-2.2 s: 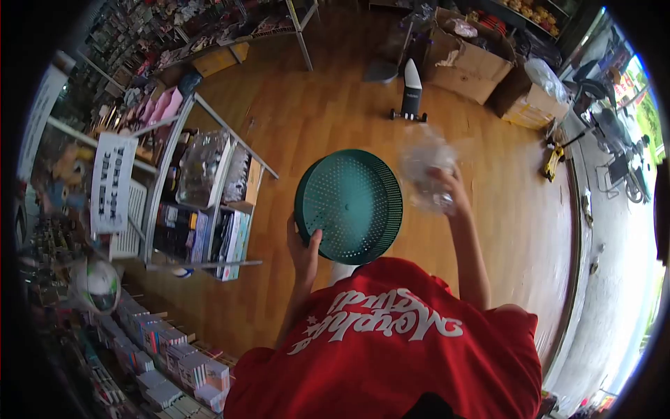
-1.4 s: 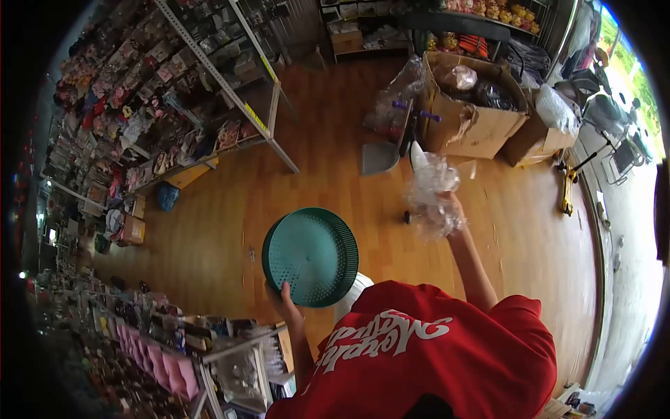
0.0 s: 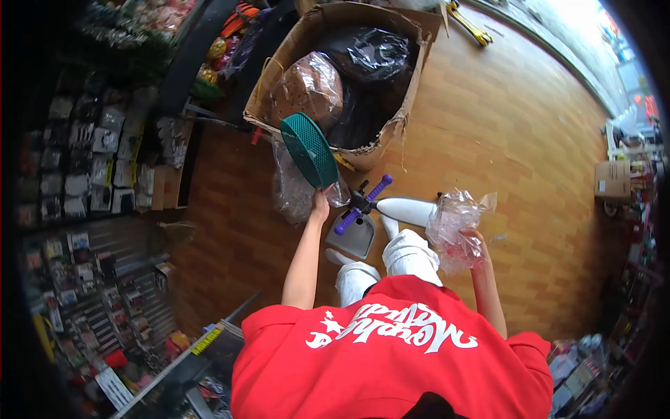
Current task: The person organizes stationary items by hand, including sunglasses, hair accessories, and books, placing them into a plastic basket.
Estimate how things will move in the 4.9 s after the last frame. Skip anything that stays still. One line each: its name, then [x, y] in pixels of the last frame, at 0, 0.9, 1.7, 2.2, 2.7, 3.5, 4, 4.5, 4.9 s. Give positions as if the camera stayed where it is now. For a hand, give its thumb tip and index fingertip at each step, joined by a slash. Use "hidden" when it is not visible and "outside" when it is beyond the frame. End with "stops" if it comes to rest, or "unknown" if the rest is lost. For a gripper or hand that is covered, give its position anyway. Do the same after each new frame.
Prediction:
round green plastic basket: [309, 151] [328, 151] [234, 232] [238, 263] [229, 269] [245, 282] [241, 317] [232, 322] [225, 324]
crumpled clear plastic wrappers: [457, 229] [426, 220] [298, 192] [283, 206] hidden hidden hidden hidden hidden
large clear plastic bag: [299, 183] [298, 182] [277, 189] [284, 213] [288, 205] [309, 222] [292, 232] [290, 237] [271, 251]
left hand: [325, 183]/[329, 179] [324, 188]/[329, 184] [267, 243]/[269, 228] [265, 271]/[267, 260] [275, 278]/[269, 267] [284, 292]/[285, 279] [276, 316]/[276, 305] [263, 321]/[264, 306] [255, 320]/[257, 305]
right hand: [464, 229]/[449, 227] [430, 224]/[421, 223] [292, 192]/[297, 192] [288, 204]/[285, 195] [314, 204]/[305, 193] [332, 217]/[320, 210] [316, 203]/[328, 200] [340, 199]/[341, 196] [266, 190]/[267, 191]

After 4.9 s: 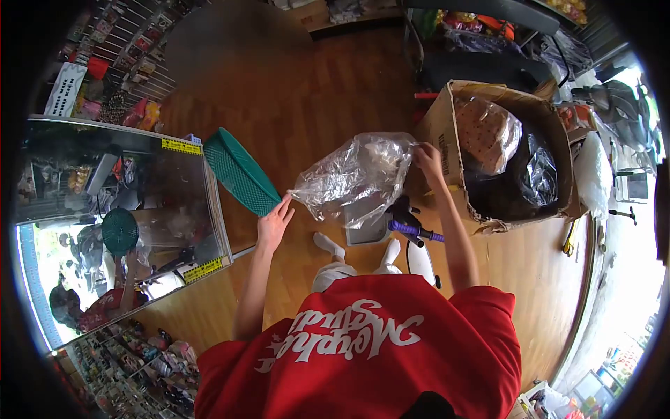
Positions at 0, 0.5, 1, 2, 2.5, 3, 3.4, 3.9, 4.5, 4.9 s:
round green plastic basket: [242, 173] [263, 188] [314, 165] outside outside outside outside outside outside outside
large clear plastic bag: [356, 180] [384, 184] [435, 200] [392, 359] hidden hidden hidden hidden hidden hidden
left hand: [272, 205]/[288, 196] [296, 223]/[307, 216] [341, 212]/[355, 200] [406, 405]/[426, 391] outside outside outside outside outside outside
right hand: [416, 148]/[414, 149] [452, 109]/[448, 110] [483, 225]/[491, 213] outside/[366, 415] outside outside outside outside outside outside

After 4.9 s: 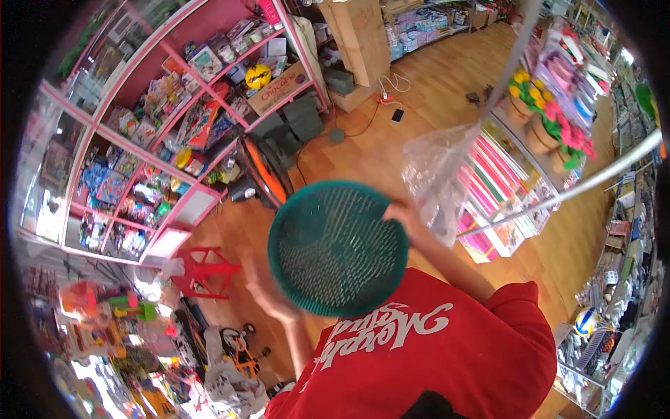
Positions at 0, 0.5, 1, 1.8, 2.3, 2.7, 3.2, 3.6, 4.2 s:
round green plastic basket: [338, 248] [386, 93] [396, 17] [474, 19] [484, 37] [476, 75] stops
left hand: [245, 282]/[248, 254] [316, 49]/[323, 48] [371, 6]/[373, 10] [455, 13]/[453, 17] [471, 32]/[470, 35] [466, 67]/[463, 68] [439, 70]/[437, 69] [454, 66]/[453, 67] [445, 62]/[445, 63]
right hand: [388, 211]/[373, 190] [422, 82]/[422, 75] [422, 20]/[426, 18] [494, 12]/[495, 16] [475, 63]/[476, 67] [469, 90]/[475, 96] [466, 96]/[469, 99] stops

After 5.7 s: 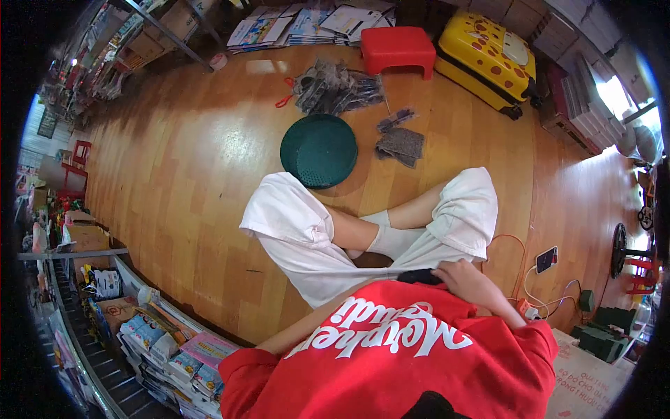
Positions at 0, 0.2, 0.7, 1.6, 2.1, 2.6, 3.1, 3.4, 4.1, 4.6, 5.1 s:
gray fuzzy cloth: [401, 146] [401, 146] [401, 146] [384, 165] [397, 239] [424, 177] [421, 172] [416, 184] [384, 204] [354, 208] [339, 194]
sunglasses in a clear sleeve: [396, 119] [396, 119] [396, 119] [404, 154] [389, 184] [387, 208] [386, 210] [383, 210] [356, 180] hidden hidden
left hand: [393, 306]/[402, 295] [417, 311]/[430, 303] [384, 240]/[388, 231] [347, 209]/[358, 205] [372, 199]/[373, 182] [397, 218]/[384, 196] [385, 225]/[381, 208] [385, 221]/[380, 202] [346, 190]/[339, 170] [353, 209]/[354, 185] [365, 215]/[338, 168]
right hand: [435, 276]/[442, 276] [468, 298]/[473, 300] [431, 186]/[430, 171] [389, 170]/[383, 161] [407, 238]/[388, 228] [455, 162]/[400, 145] [421, 166]/[418, 147] [415, 186]/[413, 158] [385, 226]/[375, 208] [351, 228]/[346, 175] [333, 224]/[322, 161]

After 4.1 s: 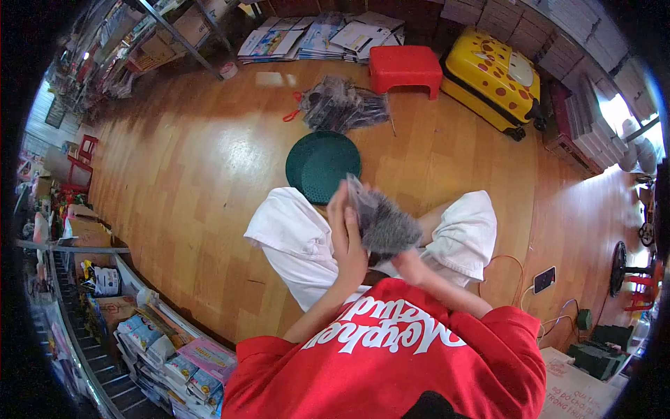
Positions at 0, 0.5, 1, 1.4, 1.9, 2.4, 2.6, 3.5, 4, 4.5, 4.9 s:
gray fuzzy cloth: [385, 225] [357, 234] [343, 221] [350, 220] [356, 210] [345, 219] [338, 244] [371, 200] [352, 184] [347, 203] [348, 203]
sunglasses in a clear sleeve: [359, 201] hidden hidden hidden hidden hidden [302, 191] [345, 157] [366, 141] [354, 144] [342, 135]
left hand: [350, 211]/[343, 191] [356, 230]/[358, 206] [366, 238]/[342, 191] [351, 214]/[356, 190] [348, 217]/[356, 194] [342, 213]/[344, 181] [293, 198]/[301, 169] [360, 223]/[363, 202] [359, 221]/[363, 205] [356, 220]/[365, 207] [355, 227]/[353, 195]
right hand: [385, 246]/[376, 228] [352, 250]/[350, 201] [335, 245]/[328, 187] [346, 237]/[354, 175] [359, 223]/[376, 157] [347, 234]/[361, 168] [353, 260]/[348, 209] [382, 226]/[379, 176] [361, 215]/[362, 161] [360, 222]/[370, 164] [359, 212]/[364, 173]

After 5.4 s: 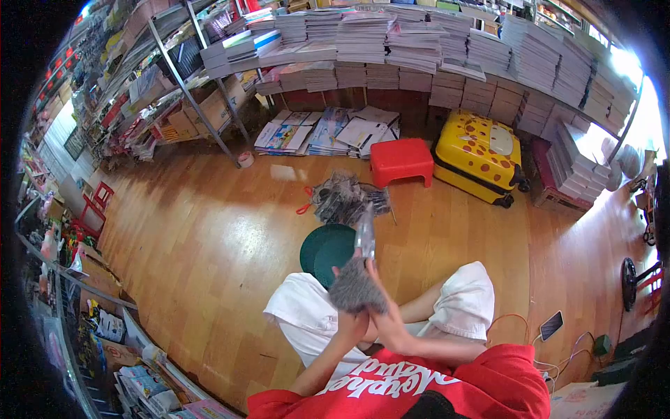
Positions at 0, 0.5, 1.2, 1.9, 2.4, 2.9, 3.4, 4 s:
round green plastic basket: [331, 255] [331, 255] [331, 255] [378, 276] [383, 265] [383, 272] [381, 269] [376, 264]
gray fuzzy cloth: [356, 287] [363, 277] [356, 285] [416, 288] [410, 283] [409, 287] [406, 288] [404, 288]
sunglasses in a clear sleeve: [365, 237] [374, 236] [294, 292] [358, 265] [355, 261] stops
left hand: [365, 295]/[365, 275] [367, 303]/[370, 285] [267, 315]/[278, 304] [363, 282]/[367, 270] [300, 317]/[291, 295] [290, 342]/[285, 340] [334, 399]/[326, 402] [318, 361]/[317, 356]
right hand: [368, 292]/[373, 253] [373, 283]/[381, 248] [360, 275]/[349, 266] [414, 285]/[408, 284] [409, 276]/[405, 273] [412, 280]/[406, 276] [409, 280]/[404, 276] [403, 287]/[401, 282]

